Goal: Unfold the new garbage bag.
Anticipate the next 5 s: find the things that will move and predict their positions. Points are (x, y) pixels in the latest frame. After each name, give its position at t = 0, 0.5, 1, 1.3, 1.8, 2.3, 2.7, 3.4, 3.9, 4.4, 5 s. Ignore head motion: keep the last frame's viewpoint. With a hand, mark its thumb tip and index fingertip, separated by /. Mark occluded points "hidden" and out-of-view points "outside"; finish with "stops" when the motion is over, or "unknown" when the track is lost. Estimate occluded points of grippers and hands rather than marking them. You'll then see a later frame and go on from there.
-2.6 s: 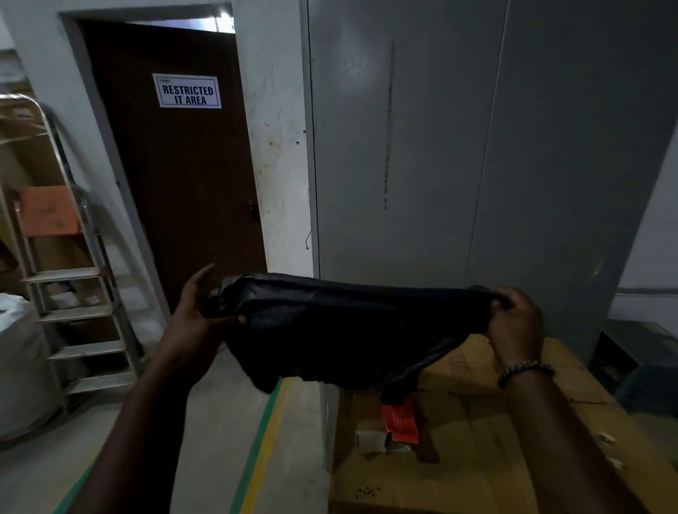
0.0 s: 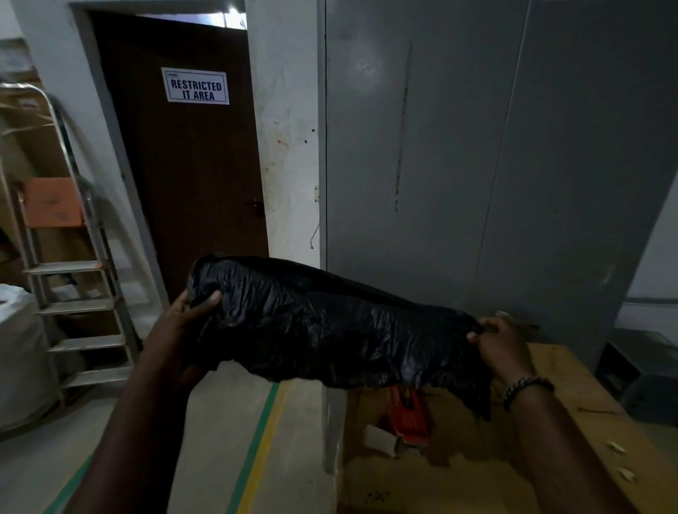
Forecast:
black garbage bag: (334, 329) (297, 349) (302, 343) (316, 346) (310, 366) (304, 411) (321, 412) (325, 347) (309, 346) (322, 347) (315, 303)
left hand: (220, 284)/(227, 273) (289, 289)/(309, 305) (270, 347)/(280, 301) (242, 289)/(249, 297) (190, 305)/(181, 299) (238, 314)/(233, 310) (289, 334)/(282, 292) (293, 311)/(299, 287) (257, 303)/(258, 302) (236, 302)/(227, 303) (250, 349)/(252, 341)
right hand: (464, 332)/(471, 326) (308, 381)/(313, 315) (422, 324)/(415, 310) (422, 320)/(417, 315) (461, 313)/(466, 309) (395, 361)/(395, 361) (384, 345)/(391, 347) (432, 325)/(409, 312) (434, 325)/(425, 338) (437, 337)/(436, 302) (439, 365)/(438, 356)

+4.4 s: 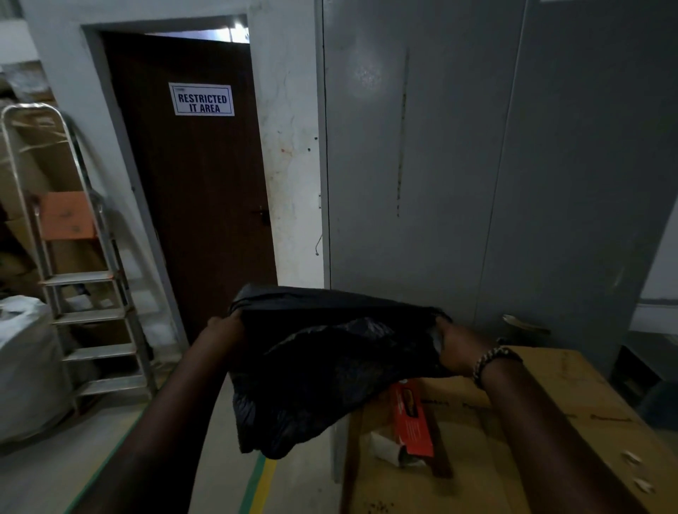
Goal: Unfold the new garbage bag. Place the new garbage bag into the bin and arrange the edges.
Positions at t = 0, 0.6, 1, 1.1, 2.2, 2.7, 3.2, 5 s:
black garbage bag: (323, 355) (317, 310) (307, 325) (306, 315) (251, 372) (227, 418) (209, 455) outside
left hand: (237, 311)/(228, 312) (253, 358)/(254, 349) (204, 327)/(203, 322) (197, 333)/(195, 329) (138, 352)/(142, 342) unknown
right hand: (440, 344)/(438, 307) (443, 372)/(442, 363) (440, 344)/(441, 343) (432, 345)/(435, 333) (362, 359)/(375, 327) unknown

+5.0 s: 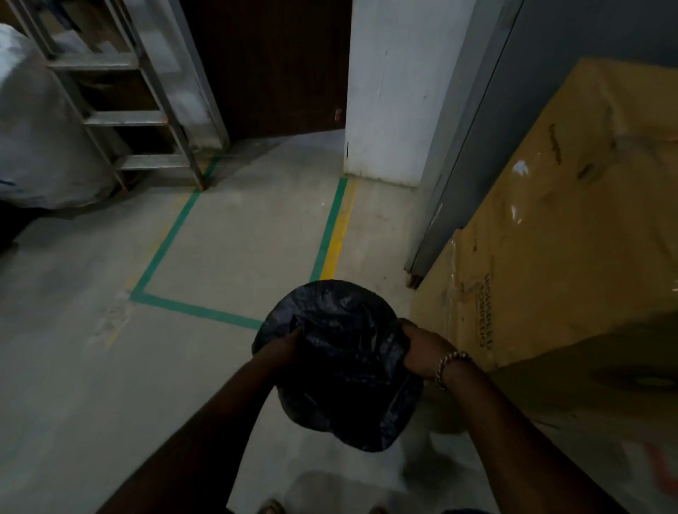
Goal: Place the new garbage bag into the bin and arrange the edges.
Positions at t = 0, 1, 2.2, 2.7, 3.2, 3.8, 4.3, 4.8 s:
black garbage bag: (341, 360) (335, 360) (336, 357) (339, 339) (339, 348) (343, 357) (342, 359) (341, 338)
left hand: (310, 344)/(295, 333) (321, 378)/(325, 374) (289, 350)/(286, 324) (288, 323)/(271, 299) (277, 341)/(276, 336) (305, 386)/(311, 382) (291, 383)/(290, 389) (309, 353)/(311, 349)
right hand: (386, 347)/(390, 322) (351, 389)/(350, 365) (385, 348)/(398, 318) (394, 319)/(404, 298) (390, 341)/(407, 319) (337, 377)/(331, 381) (313, 412)/(324, 376) (342, 380)/(339, 367)

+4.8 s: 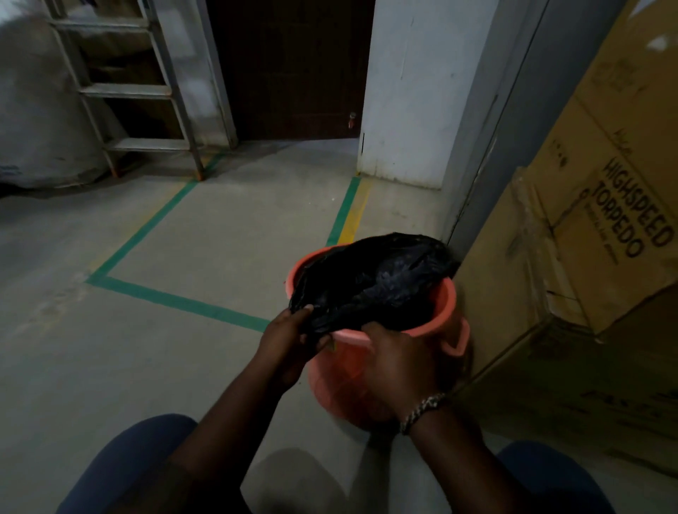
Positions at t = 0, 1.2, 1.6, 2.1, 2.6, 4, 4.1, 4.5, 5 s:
black garbage bag: (369, 283) (381, 283) (373, 289) (385, 286) (391, 297) (391, 300) (392, 300) (392, 297) (387, 304)
red plastic bin: (373, 339) (384, 338) (380, 344) stops
left hand: (316, 309)/(320, 305) (355, 322)/(353, 300) (356, 337)/(355, 313) (346, 325)/(349, 308) (342, 321)/(330, 317) (310, 328)/(307, 320) (309, 330)/(307, 323) (316, 316)/(313, 320) (293, 316)/(295, 321)
right hand: (371, 346)/(364, 328) (410, 293)/(404, 321) (397, 312)/(391, 284) (430, 319)/(423, 314) (438, 337)/(450, 328) (452, 332)/(454, 315) stops

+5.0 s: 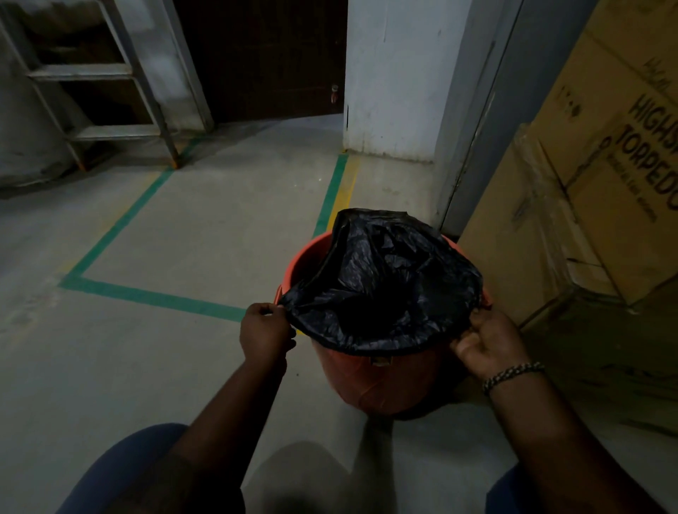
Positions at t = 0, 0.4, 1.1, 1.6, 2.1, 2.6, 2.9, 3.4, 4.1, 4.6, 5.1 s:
black garbage bag: (383, 286) (381, 288) (362, 284) (358, 289) (360, 310) (358, 303) (369, 293) (373, 278) (376, 291) (372, 305) (360, 293)
red plastic bin: (382, 334) (382, 333) (363, 332) (360, 336) (362, 336) (361, 329) (370, 318) (375, 311) (376, 316) (372, 329) (360, 324)
left hand: (280, 307)/(283, 312) (281, 312)/(281, 311) (268, 305)/(268, 304) (263, 297)/(261, 308) (263, 302)/(260, 304) (278, 307)/(279, 324) (297, 302)/(305, 315) (299, 300)/(317, 303) (297, 314)/(295, 317) (288, 282)/(289, 296) (271, 290)/(281, 301)
right hand: (462, 315)/(461, 290) (463, 318)/(458, 290) (453, 305)/(450, 291) (450, 309)/(443, 291) (458, 320)/(453, 304) (464, 304)/(463, 293) (454, 311)/(447, 306) (434, 311)/(423, 309) (457, 316)/(444, 305) (463, 314)/(447, 309) (462, 304)/(449, 295)

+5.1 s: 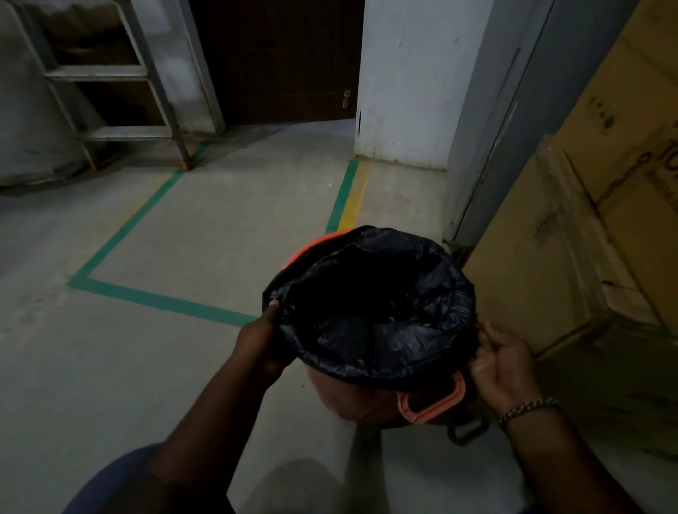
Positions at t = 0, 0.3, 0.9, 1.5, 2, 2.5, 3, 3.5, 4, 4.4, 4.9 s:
black garbage bag: (373, 307) (370, 296) (380, 282) (378, 296) (375, 298) (378, 313) (387, 300) (395, 304) (400, 309) (392, 310) (393, 311)
red plastic bin: (373, 339) (372, 333) (383, 317) (382, 313) (378, 312) (379, 339) (386, 329) (391, 333) (397, 329) (390, 329) (391, 329)
left hand: (281, 301)/(291, 313) (278, 309)/(293, 311) (306, 326)/(320, 318) (292, 335)/(293, 335) (295, 318)/(289, 337) (281, 335)/(288, 324) (324, 328)/(325, 323) (308, 327)/(312, 341) (316, 302)/(311, 325) (285, 308)/(294, 329) (298, 325)/(294, 323)
right hand: (481, 322)/(467, 312) (484, 330)/(484, 326) (435, 326)/(420, 319) (461, 328)/(452, 317) (462, 328)/(451, 315) (480, 334)/(468, 319) (471, 335)/(453, 339) (449, 347)/(445, 340) (470, 350)/(466, 341) (466, 348)/(469, 339) (466, 350)/(478, 344)

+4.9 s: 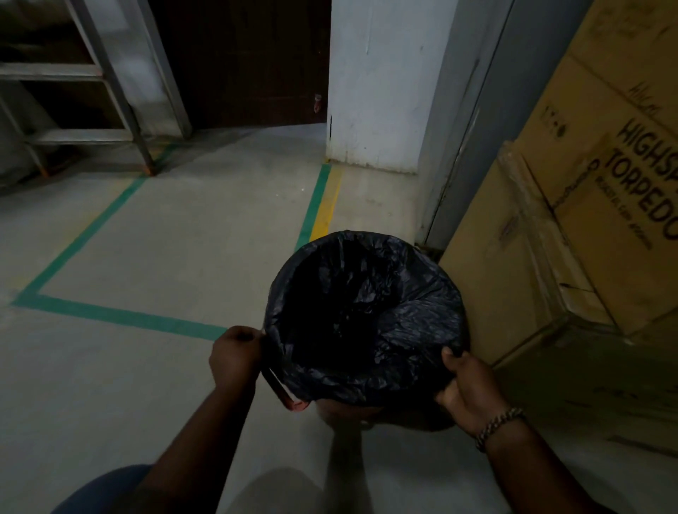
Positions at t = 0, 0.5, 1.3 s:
black garbage bag: (366, 318) (366, 318) (355, 331)
left hand: (268, 338)/(263, 336) (296, 332)/(288, 339) (271, 320)/(273, 321)
right hand: (438, 354)/(450, 347) (437, 353)/(436, 342) (439, 344)/(432, 331)

